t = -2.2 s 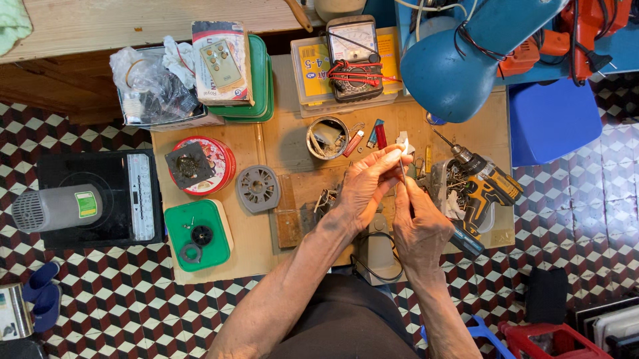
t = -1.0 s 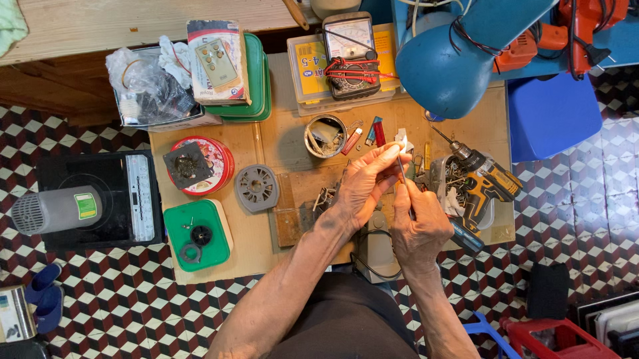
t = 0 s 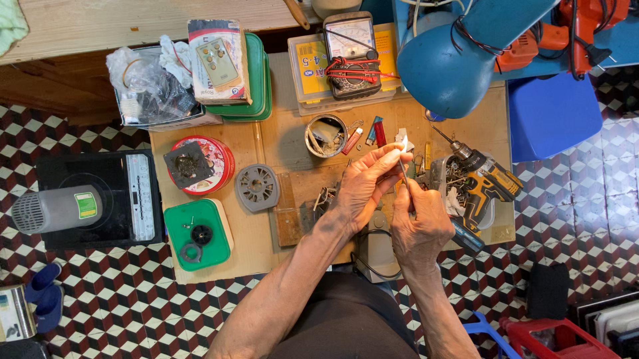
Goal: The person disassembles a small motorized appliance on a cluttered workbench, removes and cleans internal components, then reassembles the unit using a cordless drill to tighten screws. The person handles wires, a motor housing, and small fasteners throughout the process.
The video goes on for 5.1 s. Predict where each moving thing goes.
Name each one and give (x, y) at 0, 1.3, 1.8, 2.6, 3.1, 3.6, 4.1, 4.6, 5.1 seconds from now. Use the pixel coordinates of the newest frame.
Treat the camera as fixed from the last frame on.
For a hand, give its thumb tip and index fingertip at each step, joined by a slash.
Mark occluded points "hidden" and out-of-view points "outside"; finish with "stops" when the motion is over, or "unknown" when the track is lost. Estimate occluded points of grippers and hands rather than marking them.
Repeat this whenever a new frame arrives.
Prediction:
looped metal wire pick: (403, 173) (371, 191) (393, 167) (374, 156) (372, 156) (372, 149) (369, 148) stops
left hand: (390, 155)/(399, 149) (339, 183)/(332, 171) (346, 181)/(339, 178) (341, 186)/(339, 181) (339, 186)/(339, 182) (338, 183)/(339, 177) (339, 179)/(339, 175) (338, 182)/(337, 177) (340, 187)/(337, 181)
right hand: (404, 188)/(407, 181) (372, 199)/(370, 185) (385, 177)/(381, 173) (360, 162)/(360, 161) (361, 162)/(360, 163) (358, 155)/(359, 161) (357, 157)/(361, 163) (357, 158)/(362, 164) (353, 162)/(358, 165)

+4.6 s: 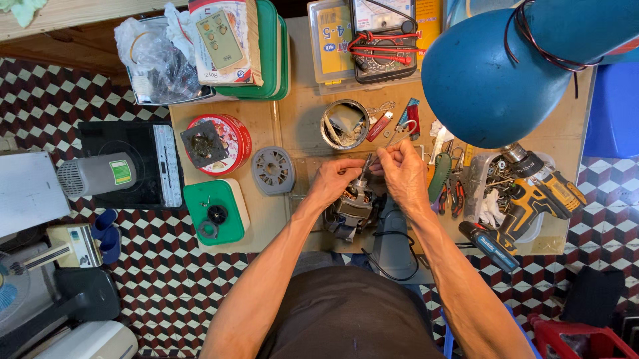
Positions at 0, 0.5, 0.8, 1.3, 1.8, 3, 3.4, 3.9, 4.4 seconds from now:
looped metal wire pick: (392, 139) (393, 139) (393, 138) (393, 129) (389, 131) (377, 132) (402, 132) (397, 143) (395, 147)

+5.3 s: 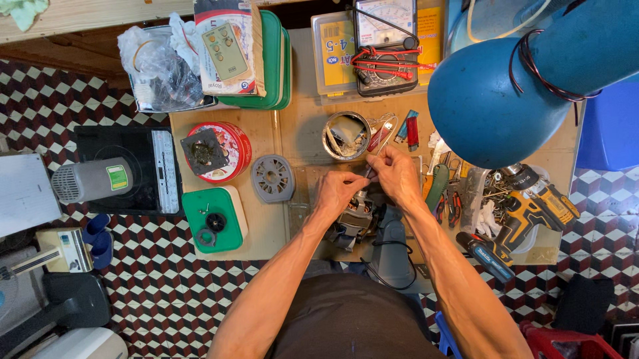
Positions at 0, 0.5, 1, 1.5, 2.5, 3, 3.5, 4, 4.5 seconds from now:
looped metal wire pick: (383, 142) (400, 154) (399, 156) (401, 160) (439, 222) (436, 233) (451, 235) (469, 210) (486, 208)
left hand: (366, 182)/(362, 179) (365, 183)/(359, 178) (368, 186)/(361, 179) (368, 186)/(363, 179) (309, 173)/(313, 174) (324, 149)/(327, 148) (364, 160)/(367, 159) (452, 116)/(449, 108) (552, 74)/(542, 74)
right hand: (369, 156)/(375, 166) (380, 161)/(380, 171) (379, 165)/(380, 176) (386, 163)/(385, 174) (429, 224)/(421, 231) (426, 237)/(414, 245) (444, 241)/(429, 242) (463, 218)/(440, 215) (481, 217)/(460, 217)

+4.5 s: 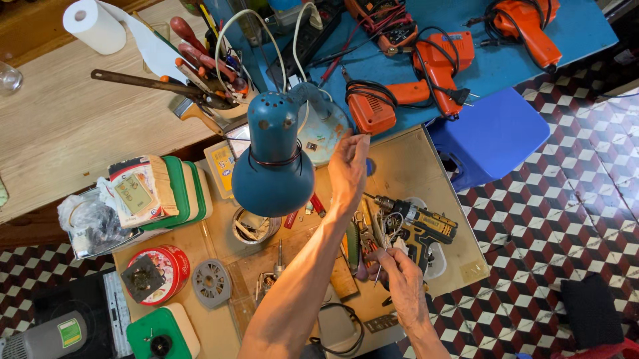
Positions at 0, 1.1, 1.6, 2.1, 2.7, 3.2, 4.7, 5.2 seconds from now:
looped metal wire pick: (384, 244) (403, 253) hidden hidden (272, 297) (350, 278) hidden hidden
fan motor with grey neck housing: (305, 304) (305, 304) (305, 304) (305, 304) (305, 304) (305, 304) (309, 294) (310, 292)
left hand: (364, 137)/(366, 137) (325, 217)/(328, 217) (275, 248)/(280, 246) (170, 327)/(176, 323) (170, 313)/(172, 313) (232, 297)/(244, 299) (271, 276)/(272, 268) (283, 294)/(276, 271)
right hand: (381, 253)/(371, 260) (404, 253)/(393, 259) outside outside (269, 314)/(271, 318) (349, 300)/(346, 293) (335, 300)/(351, 270) (328, 311)/(350, 272)

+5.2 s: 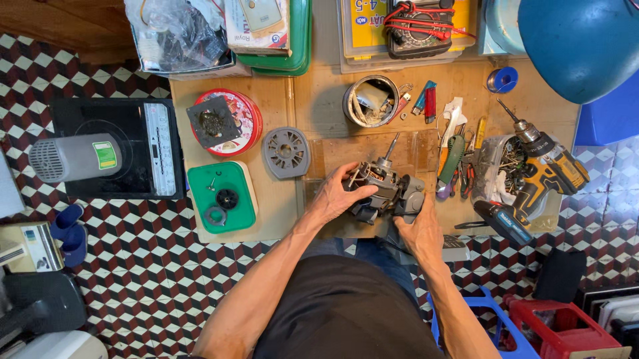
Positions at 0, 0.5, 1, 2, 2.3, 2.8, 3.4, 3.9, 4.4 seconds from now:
fan motor with grey neck housing: (388, 195) (384, 197) (382, 198) (384, 198) (381, 199) (377, 195) (412, 174) (421, 163) (421, 161)
left hand: (371, 189)/(354, 164) (394, 143)/(390, 142) (391, 149)/(384, 148) (394, 149)/(386, 148) (393, 151)/(383, 151) (367, 191)/(347, 165) (420, 176)/(386, 123) (438, 158)/(401, 109) (438, 158)/(401, 109)
right hand: (395, 218)/(430, 188) (396, 219)/(428, 193) (394, 218)/(423, 192) (395, 219)/(425, 192) (392, 218)/(424, 191) (389, 215)/(416, 191) (414, 202)/(427, 174) (420, 193)/(428, 164) (421, 192)/(430, 163)

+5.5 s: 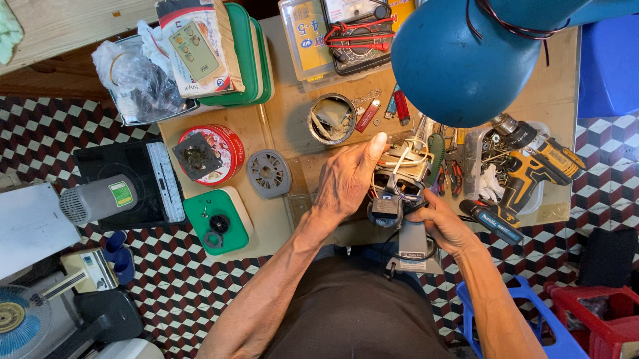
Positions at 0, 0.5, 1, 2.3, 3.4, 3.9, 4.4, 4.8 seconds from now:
fan motor with grey neck housing: (400, 194) (399, 193) (400, 192) (406, 194) (373, 202) (363, 202) stops
left hand: (377, 139)/(384, 149) (374, 139)/(379, 148) (377, 143)/(370, 167) (376, 153)/(373, 161) (340, 172)/(336, 167) (345, 195)/(340, 188) (335, 195)/(341, 197) (337, 193)/(339, 189)
right hand: (413, 217)/(405, 190) (410, 215)/(402, 190) (411, 213)/(404, 201) (412, 206)/(399, 208) (392, 217)/(408, 194) (386, 218)/(406, 187) (379, 223)/(402, 194) (376, 217)/(402, 190)

